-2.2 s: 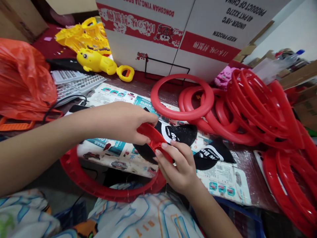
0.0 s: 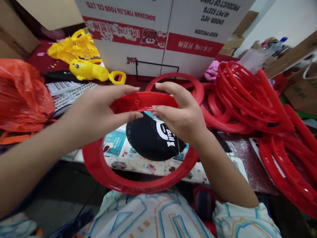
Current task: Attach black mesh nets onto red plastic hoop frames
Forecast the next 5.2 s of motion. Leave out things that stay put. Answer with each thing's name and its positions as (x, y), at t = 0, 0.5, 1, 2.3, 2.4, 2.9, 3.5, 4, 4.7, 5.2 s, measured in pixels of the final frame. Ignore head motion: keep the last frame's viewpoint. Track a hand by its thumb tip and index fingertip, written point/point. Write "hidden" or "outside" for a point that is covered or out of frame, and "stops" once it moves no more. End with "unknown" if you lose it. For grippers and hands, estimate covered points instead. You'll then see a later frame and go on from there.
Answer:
red plastic hoop frame: (141, 143) (142, 156) (137, 150) (137, 153) (137, 152) (135, 153) (134, 155) (132, 153) (132, 156) (127, 156)
thin light-string wire: (178, 147) (167, 152) (175, 150) (182, 153) (174, 151) (189, 150) (190, 155) (182, 157) (194, 162) (193, 162)
left hand: (142, 112)/(139, 92) (139, 124)/(140, 120) (140, 124)/(145, 122) (140, 123)/(140, 120) (141, 122)/(140, 119) (141, 124)/(142, 124) (136, 126)/(136, 127) (144, 127)/(140, 128) (142, 125)/(151, 110) (153, 126)/(147, 125)
right hand: (158, 108)/(154, 113) (141, 121)/(142, 126) (146, 119)/(145, 125) (151, 118)/(153, 130) (150, 118)/(154, 129) (152, 120)/(152, 128) (160, 122)/(160, 130) (154, 125)/(152, 129) (163, 126)/(165, 134) (160, 129)/(163, 138)

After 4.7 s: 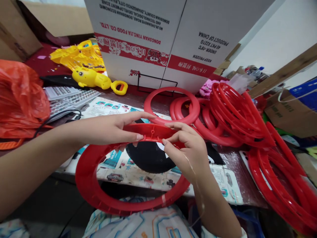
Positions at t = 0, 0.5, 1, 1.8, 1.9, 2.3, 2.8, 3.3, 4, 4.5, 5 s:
thin light-string wire: (194, 176) (194, 176) (190, 176) (192, 189) (190, 188) (193, 189) (180, 187) (185, 191) (190, 193) (186, 191) (185, 189)
left hand: (146, 138)/(152, 122) (156, 139)/(148, 136) (152, 138)/(150, 138) (149, 137)/(148, 131) (149, 136)/(151, 128) (149, 142)/(162, 129) (149, 140)/(157, 128) (147, 142)/(157, 129) (155, 143)/(158, 132) (161, 142)/(153, 137) (157, 140)/(150, 136)
right hand: (165, 139)/(167, 147) (163, 143)/(166, 152) (162, 142)/(162, 149) (172, 145)/(171, 153) (172, 145)/(170, 153) (174, 146)/(171, 151) (169, 144)/(164, 142) (164, 144)/(160, 150) (166, 145)/(165, 153) (165, 143)/(164, 151) (165, 143)/(161, 148)

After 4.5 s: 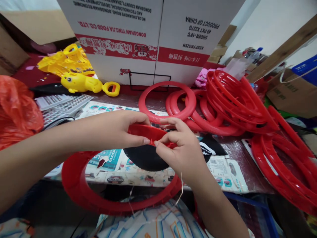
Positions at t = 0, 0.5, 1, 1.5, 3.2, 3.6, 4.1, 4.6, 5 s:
thin light-string wire: (182, 187) (181, 184) (165, 185) (167, 174) (155, 194) (157, 191) (165, 185) (166, 178) (164, 175)
left hand: (153, 139)/(146, 134) (148, 137)/(143, 134) (146, 135)/(145, 130) (143, 134)/(143, 130) (147, 142)/(150, 139) (145, 139)/(148, 139) (143, 138)/(145, 136) (143, 136)/(145, 132) (140, 136)/(149, 134)
right hand: (158, 140)/(157, 148) (158, 140)/(154, 145) (157, 142)/(152, 144) (158, 144)/(154, 143) (161, 153)/(155, 157) (161, 151)/(156, 152) (165, 154)/(156, 149) (163, 153)/(156, 148) (161, 155)/(154, 150)

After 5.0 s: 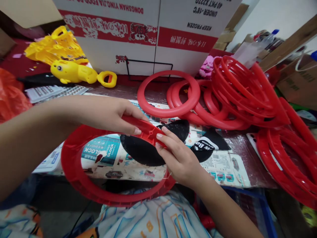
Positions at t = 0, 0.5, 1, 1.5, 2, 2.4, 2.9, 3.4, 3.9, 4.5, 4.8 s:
red plastic hoop frame: (119, 162) (121, 158) (154, 155) (148, 163) (146, 163) (147, 161) (146, 161) (148, 162) (149, 163) (146, 160) (147, 161)
thin light-string wire: (165, 173) (161, 157) (150, 141) (146, 147) (145, 146) (143, 149) (143, 149) (145, 144) (146, 143) (144, 148) (146, 148)
left hand: (138, 130)/(149, 128) (134, 118)/(143, 112) (131, 137)/(126, 125) (129, 145)/(129, 132) (132, 148)/(138, 142) (132, 148)/(137, 139) (131, 148)/(140, 141) (131, 149)/(141, 142) stops
right hand: (162, 151)/(154, 146) (162, 131)/(154, 113) (146, 118)/(141, 122) (137, 128)/(130, 126) (140, 132)/(142, 137) (140, 136)/(142, 140) (139, 135)/(141, 140) (141, 133)/(143, 137) (145, 133)/(146, 138) (140, 137)/(142, 141) (142, 136)/(144, 140)

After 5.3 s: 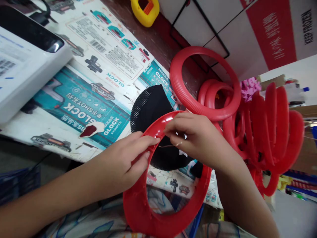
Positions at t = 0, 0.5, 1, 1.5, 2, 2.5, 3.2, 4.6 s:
red plastic hoop frame: (167, 176) (165, 171) (163, 168) (161, 165) (161, 165) (163, 166) (164, 169) (169, 177)
thin light-string wire: (173, 145) (169, 159) (171, 155) (170, 159) (177, 153) (183, 142) (193, 149) (195, 143)
left hand: (146, 149)/(159, 141) (144, 150)/(161, 140) (146, 152)/(155, 154) (145, 152)/(156, 153) (147, 151)/(160, 146) (146, 151)/(161, 144) (145, 152)/(160, 145) (147, 155)/(158, 146)
right hand: (173, 132)/(166, 137) (167, 138)/(164, 141) (169, 138)/(162, 139) (167, 139)/(159, 141) (172, 133)/(167, 135) (174, 128)/(174, 131) (174, 127)/(176, 131) (177, 125)/(180, 131)

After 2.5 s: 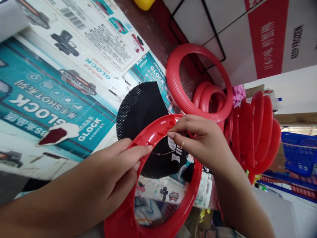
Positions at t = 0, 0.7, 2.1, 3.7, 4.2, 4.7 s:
red plastic hoop frame: (155, 178) (155, 181) (160, 189) outside outside outside
thin light-string wire: (177, 149) (188, 157) (189, 150) outside outside outside
right hand: (168, 132)/(169, 136) (168, 131)/(170, 135) (171, 129)/(175, 136) (234, 187)/(241, 203) (219, 177)/(242, 201) (229, 195)/(237, 198)

